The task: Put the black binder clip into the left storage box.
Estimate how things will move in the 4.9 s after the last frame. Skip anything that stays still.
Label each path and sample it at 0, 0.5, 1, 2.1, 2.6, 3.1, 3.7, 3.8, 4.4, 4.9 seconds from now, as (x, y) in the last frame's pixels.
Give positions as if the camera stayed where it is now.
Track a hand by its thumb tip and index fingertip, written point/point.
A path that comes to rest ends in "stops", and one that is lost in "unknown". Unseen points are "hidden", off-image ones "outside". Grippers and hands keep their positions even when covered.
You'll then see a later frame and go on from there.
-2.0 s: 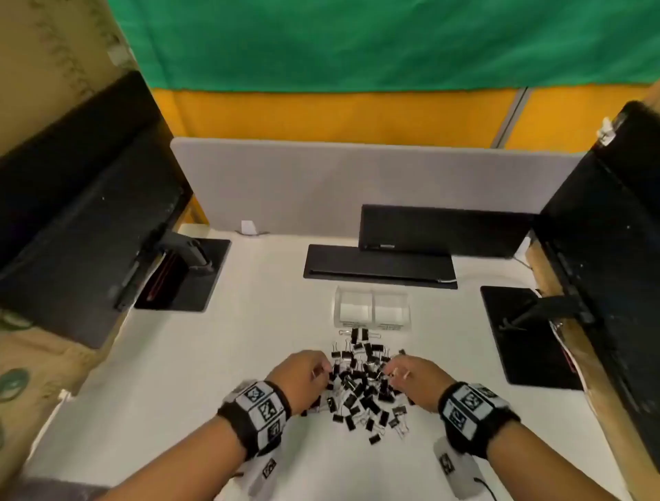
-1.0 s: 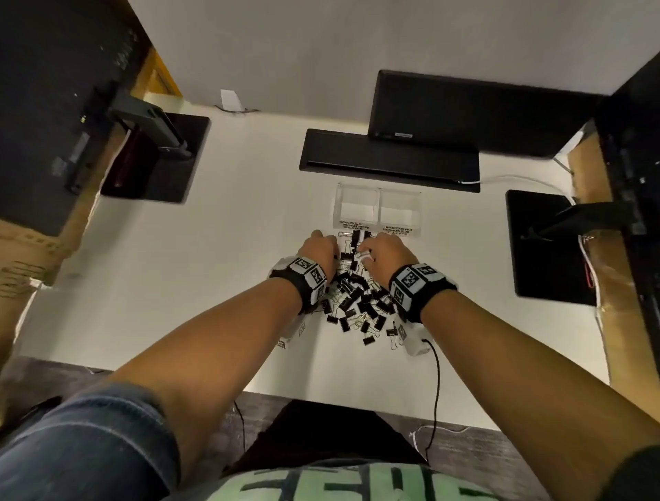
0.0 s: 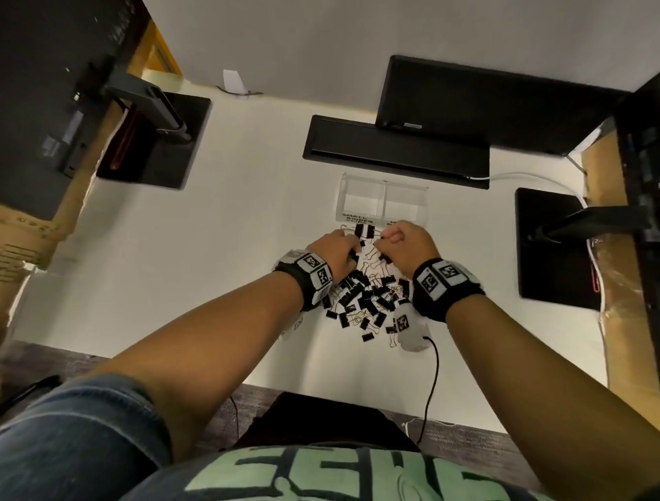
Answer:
small black binder clip: hidden (368, 217) (377, 219) (369, 192) (371, 199) (372, 207) stops
small black binder clip: hidden hidden hidden (347, 247) hidden hidden (357, 202) stops
left hand: (354, 259)/(358, 250) (357, 261)/(351, 255) (353, 239)/(357, 245) (353, 233)/(347, 245) (359, 166)/(355, 173) (353, 181)/(357, 185) (343, 264)/(350, 261) (342, 265)/(348, 262) (332, 259)/(337, 256) (335, 222)/(337, 229)
right hand: (377, 241)/(381, 236) (373, 208)/(362, 217) (381, 218)/(376, 222) (374, 186)/(370, 190) (357, 255)/(358, 252) (365, 260)/(363, 257) (375, 243)/(372, 236) (373, 246)/(372, 237) (370, 216)/(371, 211) (363, 221)/(358, 223)

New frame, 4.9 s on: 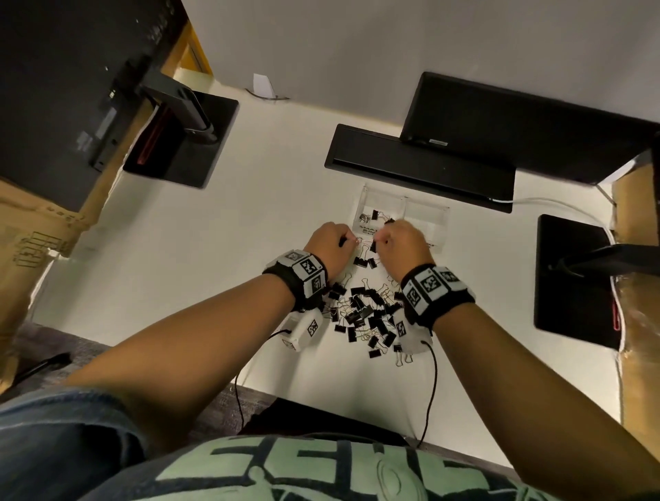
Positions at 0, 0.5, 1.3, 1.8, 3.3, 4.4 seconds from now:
small black binder clip: (342, 241) (377, 208) hidden hidden hidden hidden
left hand: (352, 236)/(353, 242) (376, 213)/(381, 204) (394, 295)/(402, 289) (406, 281)/(408, 271) (386, 216)/(385, 208) (408, 318)/(408, 302)
right hand: (381, 236)/(374, 238) (380, 274)/(380, 270) (451, 274)/(450, 274) (421, 282)/(422, 273) (428, 293)/(419, 290) (413, 293)/(408, 284)

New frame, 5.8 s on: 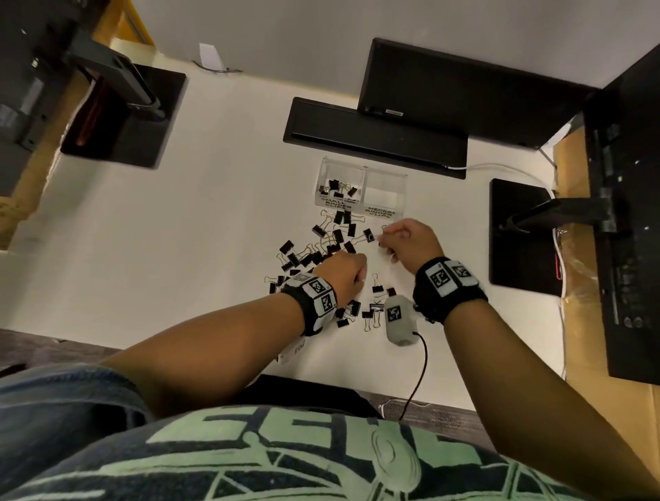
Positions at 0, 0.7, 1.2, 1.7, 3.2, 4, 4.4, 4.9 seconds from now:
small black binder clip: hidden hidden (380, 287) (404, 270) hidden hidden hidden hidden
small black binder clip: hidden hidden hidden hidden hidden (298, 220) (336, 172) (343, 197)
left hand: (357, 278)/(360, 277) (332, 186)/(337, 182) (349, 194)/(353, 184) (352, 290)/(355, 283) (343, 316)/(347, 304) (311, 213)/(317, 222) (335, 171)/(343, 175) (345, 197)/(354, 193)
right hand: (380, 238)/(383, 233) (377, 182)/(364, 175) (375, 288)/(379, 282) (412, 269)/(400, 260) (366, 304)/(368, 302) (358, 186)/(346, 174) (355, 270)/(344, 276) (363, 294)/(361, 298)

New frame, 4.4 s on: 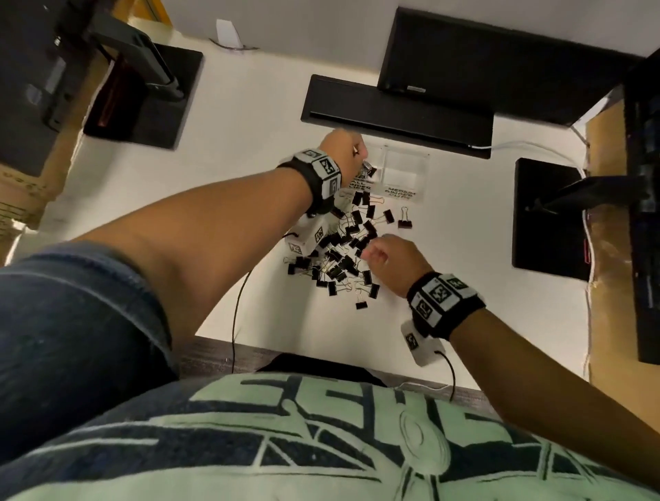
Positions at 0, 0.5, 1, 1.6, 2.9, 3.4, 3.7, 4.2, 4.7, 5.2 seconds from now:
small black binder clip: (356, 151) (363, 176) hidden hidden hidden hidden hidden hidden hidden hidden
small black binder clip: hidden hidden hidden hidden hidden hidden hidden hidden (371, 247) (389, 232)
left hand: (355, 150)/(363, 153) (365, 176)/(374, 172) (329, 263)/(336, 254) (334, 266)/(341, 256) (350, 166)/(363, 158) (354, 257)/(370, 251) (353, 259)/(367, 252) (333, 219)/(344, 217) (362, 242)/(356, 235) (360, 240)/(353, 229)
right hand: (374, 251)/(364, 257) (382, 276)/(380, 279) (376, 290)/(371, 287) (375, 263)/(372, 258) (400, 185)/(393, 184) (370, 151)/(363, 144) (377, 204)/(366, 203) (367, 242)/(368, 236) (371, 250)/(371, 245) (384, 234)/(388, 220)

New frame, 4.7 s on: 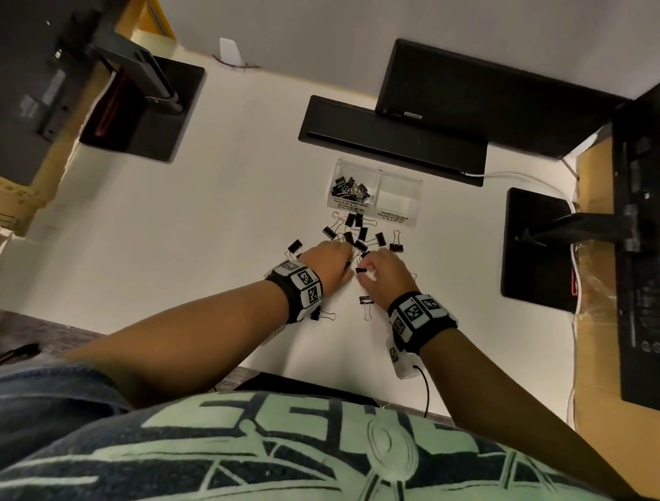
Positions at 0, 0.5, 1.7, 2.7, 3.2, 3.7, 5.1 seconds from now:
small black binder clip: (361, 270) (380, 256) (404, 225) hidden hidden hidden hidden
left hand: (353, 264)/(347, 257) (350, 262)/(345, 250) (352, 149)/(355, 166) (291, 254)/(300, 236) (293, 255)/(294, 241) (288, 271)/(300, 262) (290, 254)/(291, 248)
right hand: (361, 272)/(361, 267) (375, 258)/(379, 244) (404, 216)/(394, 216) (323, 262)/(320, 255) (318, 262)/(315, 253) (332, 248)/(331, 251) (368, 186)/(368, 187)

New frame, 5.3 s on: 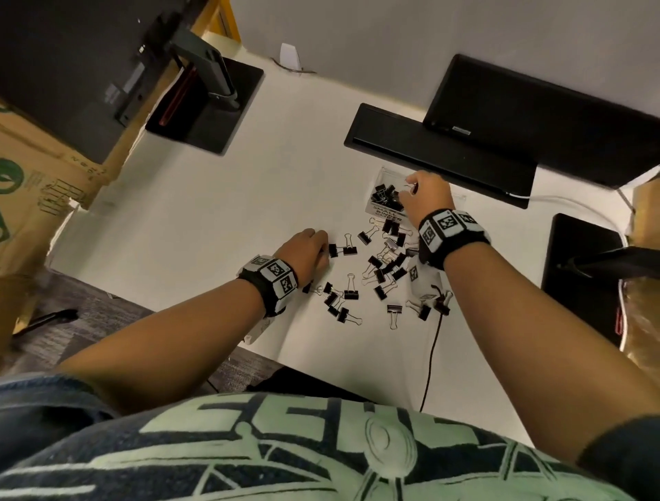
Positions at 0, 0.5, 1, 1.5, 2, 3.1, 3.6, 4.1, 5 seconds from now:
left hand: (324, 251)/(323, 250) (389, 188)/(395, 188) (369, 237)/(379, 232) (364, 274)/(373, 263) (384, 271)/(386, 265) (389, 183)/(393, 179) (342, 217)/(351, 212) (303, 280)/(314, 269) (301, 271)/(315, 262)
right hand: (406, 191)/(406, 181) (399, 262)/(386, 260) (400, 272)/(394, 260) (416, 267)/(412, 269) (415, 273)/(412, 280) (445, 229)/(441, 223) (408, 195)/(401, 181) (350, 291)/(352, 291) (357, 267)/(353, 262)

